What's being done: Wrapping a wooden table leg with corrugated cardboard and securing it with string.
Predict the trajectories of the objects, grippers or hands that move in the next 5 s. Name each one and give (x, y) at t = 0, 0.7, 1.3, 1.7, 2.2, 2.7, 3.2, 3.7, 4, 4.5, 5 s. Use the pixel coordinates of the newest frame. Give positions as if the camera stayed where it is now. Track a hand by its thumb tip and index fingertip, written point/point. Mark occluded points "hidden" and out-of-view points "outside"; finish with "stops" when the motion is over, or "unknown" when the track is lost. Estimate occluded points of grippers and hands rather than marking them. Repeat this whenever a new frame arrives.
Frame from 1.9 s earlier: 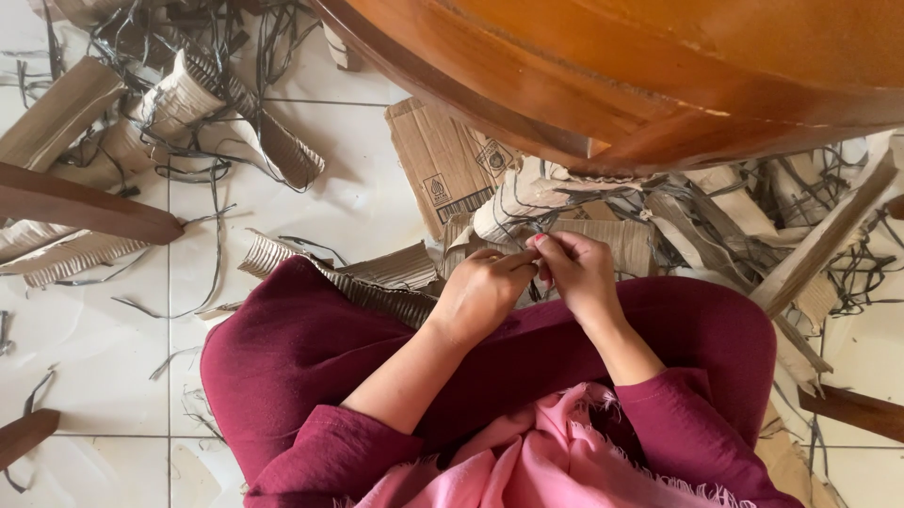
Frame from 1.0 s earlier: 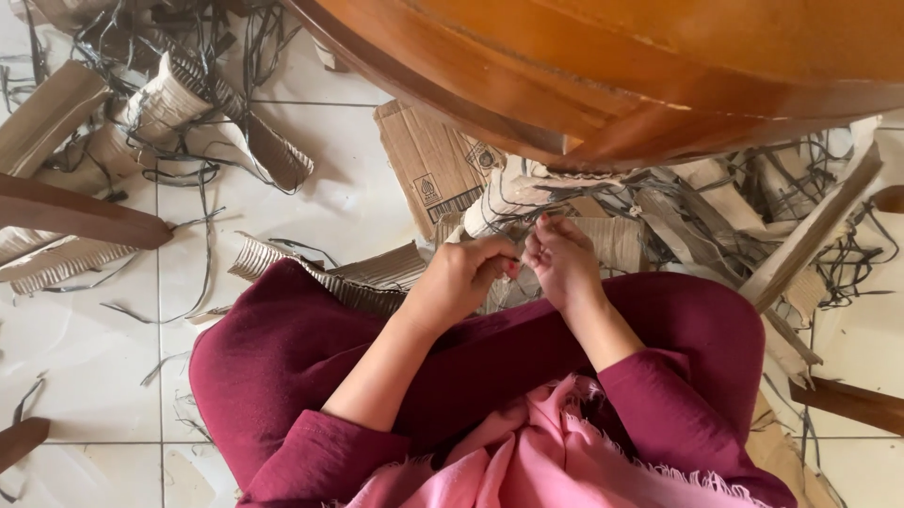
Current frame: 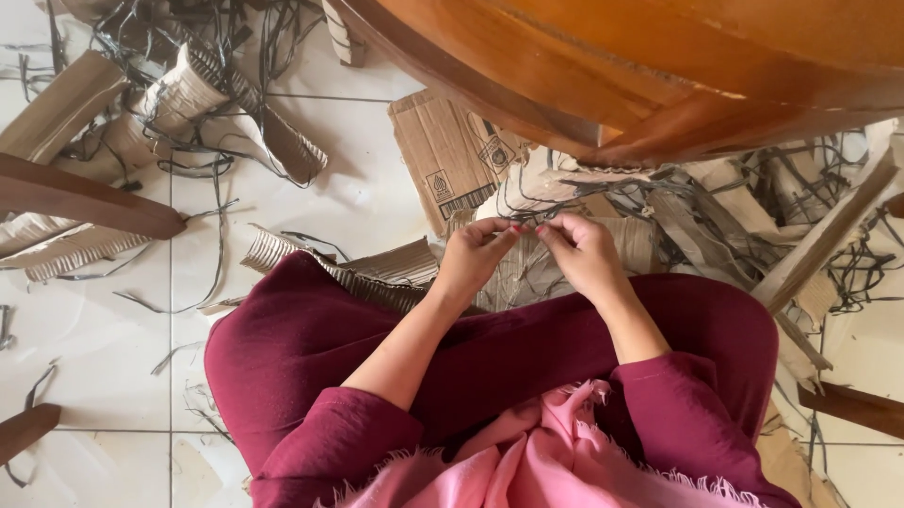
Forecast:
black plastic string: (528, 223) (541, 222) (544, 236) (539, 237) (542, 240) (542, 232) (535, 231) (531, 229) (529, 229) (530, 239) (531, 238)
left hand: (517, 235)/(523, 232) (535, 253)/(541, 253) (529, 240)/(536, 238) (530, 239)/(535, 241) (531, 236)/(535, 243) (533, 235)/(531, 243) (526, 236)/(532, 239) (526, 243)/(530, 248) (527, 248)/(528, 255) (522, 259)/(516, 259) (525, 262)/(518, 257)
right hand: (540, 232)/(542, 236) (543, 230)/(553, 239) (541, 263)/(541, 268) (545, 248)/(545, 245) (553, 246)/(546, 226) (539, 247)/(547, 224) (538, 235)/(538, 226) (534, 223)/(548, 220) (533, 228)/(529, 239) (530, 228)/(532, 229) (530, 229)/(530, 228)

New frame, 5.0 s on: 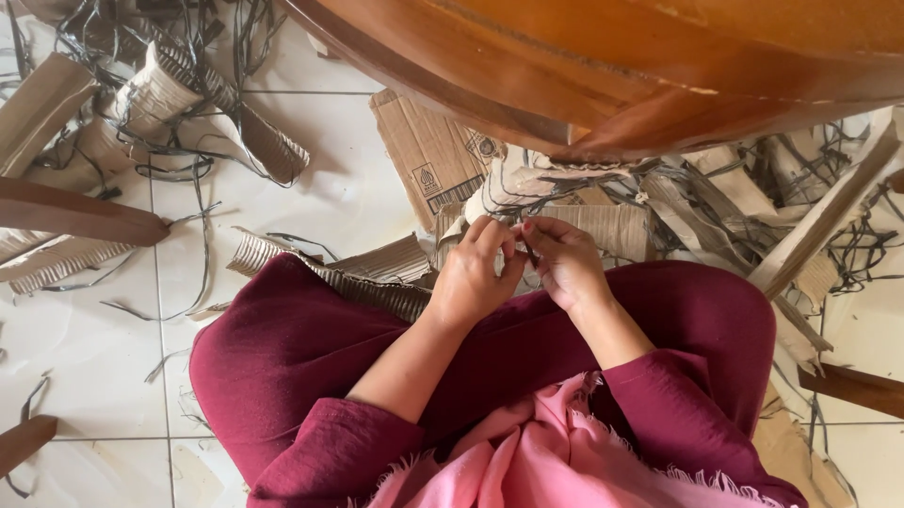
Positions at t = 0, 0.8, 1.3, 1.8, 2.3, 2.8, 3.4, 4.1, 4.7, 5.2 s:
black plastic string: (521, 233) (516, 217) (515, 218) (522, 212) (521, 214) (522, 212) (512, 213) (531, 200) stops
left hand: (515, 257)/(508, 254) (511, 226)/(482, 222) (511, 225)/(481, 217) (520, 217)/(487, 215) (518, 232)/(511, 222) (516, 226)/(514, 223) (490, 222)/(498, 225) (514, 276)/(511, 262) (535, 279)/(544, 274) (528, 277)/(543, 275)
right hand: (520, 223)/(520, 221) (528, 221)/(540, 217) (529, 220)/(543, 216) (537, 217)/(554, 207) (533, 218)/(542, 211) (530, 224)/(540, 217) (539, 223)/(556, 212) (611, 252)/(615, 233) (610, 224)/(618, 192) (681, 185)/(695, 172)

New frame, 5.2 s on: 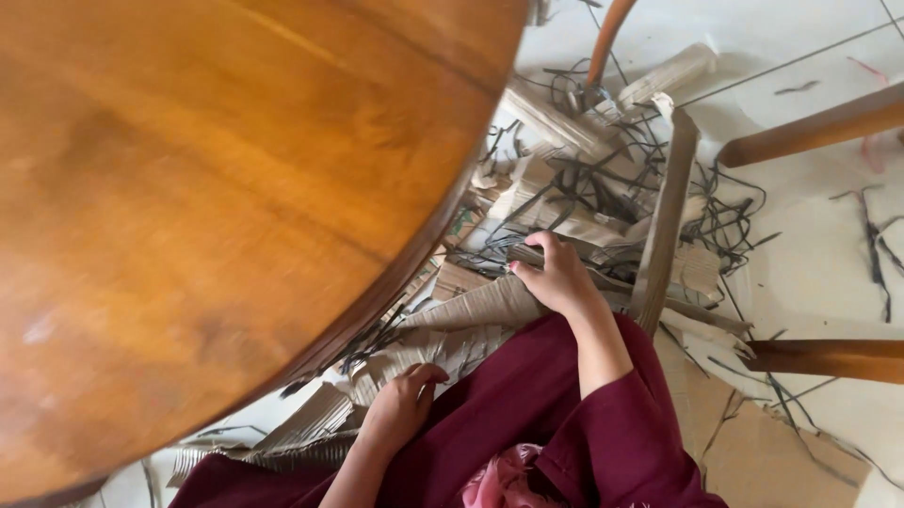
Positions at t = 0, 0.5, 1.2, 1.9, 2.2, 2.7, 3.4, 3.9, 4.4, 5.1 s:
black plastic string: (370, 343) (370, 343) (366, 346) (365, 347) (368, 343) (368, 353) (374, 357) (381, 366) stops
small metal cutter: (524, 255) (445, 265) hidden hidden (449, 303) (428, 338) (414, 353) (407, 372) (419, 355) (408, 371)
left hand: (430, 388)/(444, 380) (425, 391)/(434, 382) (348, 335)/(345, 314) (365, 337)/(362, 318) (362, 334)/(361, 331) (386, 356)/(386, 353) (392, 353)/(391, 350) (400, 354)/(397, 351) (392, 363)/(391, 354) (401, 365)/(405, 357)
right hand: (509, 265)/(525, 243) (460, 284)/(446, 283) (403, 290)/(401, 295) (445, 304)/(446, 307) (447, 314)/(446, 299) (410, 340)/(413, 331) (414, 350)/(412, 350) (400, 374)/(410, 383) (396, 360)/(403, 354) (387, 356)/(396, 355)

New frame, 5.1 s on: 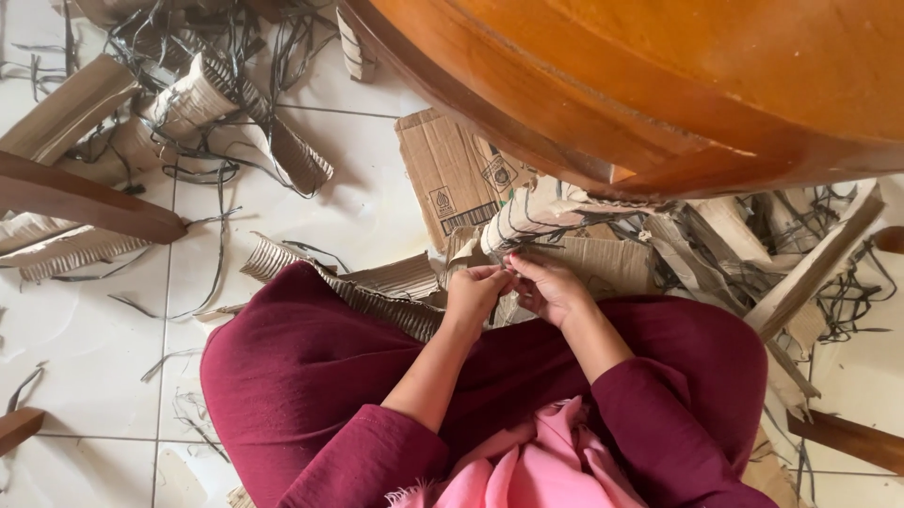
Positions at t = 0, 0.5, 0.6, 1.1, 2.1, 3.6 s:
small metal cutter: (520, 281) (527, 281) (527, 282) (532, 279) (537, 266) hidden
left hand: (511, 273)/(512, 268) (512, 272)/(512, 267) (511, 272)/(512, 268) (500, 277)/(507, 284) (503, 256)/(495, 265) (517, 257)/(515, 257)
right hand: (508, 258)/(512, 262) (515, 256)/(520, 263) (519, 253)/(521, 262) (530, 249)/(535, 253) (540, 247)/(549, 245) (530, 263)/(534, 268)

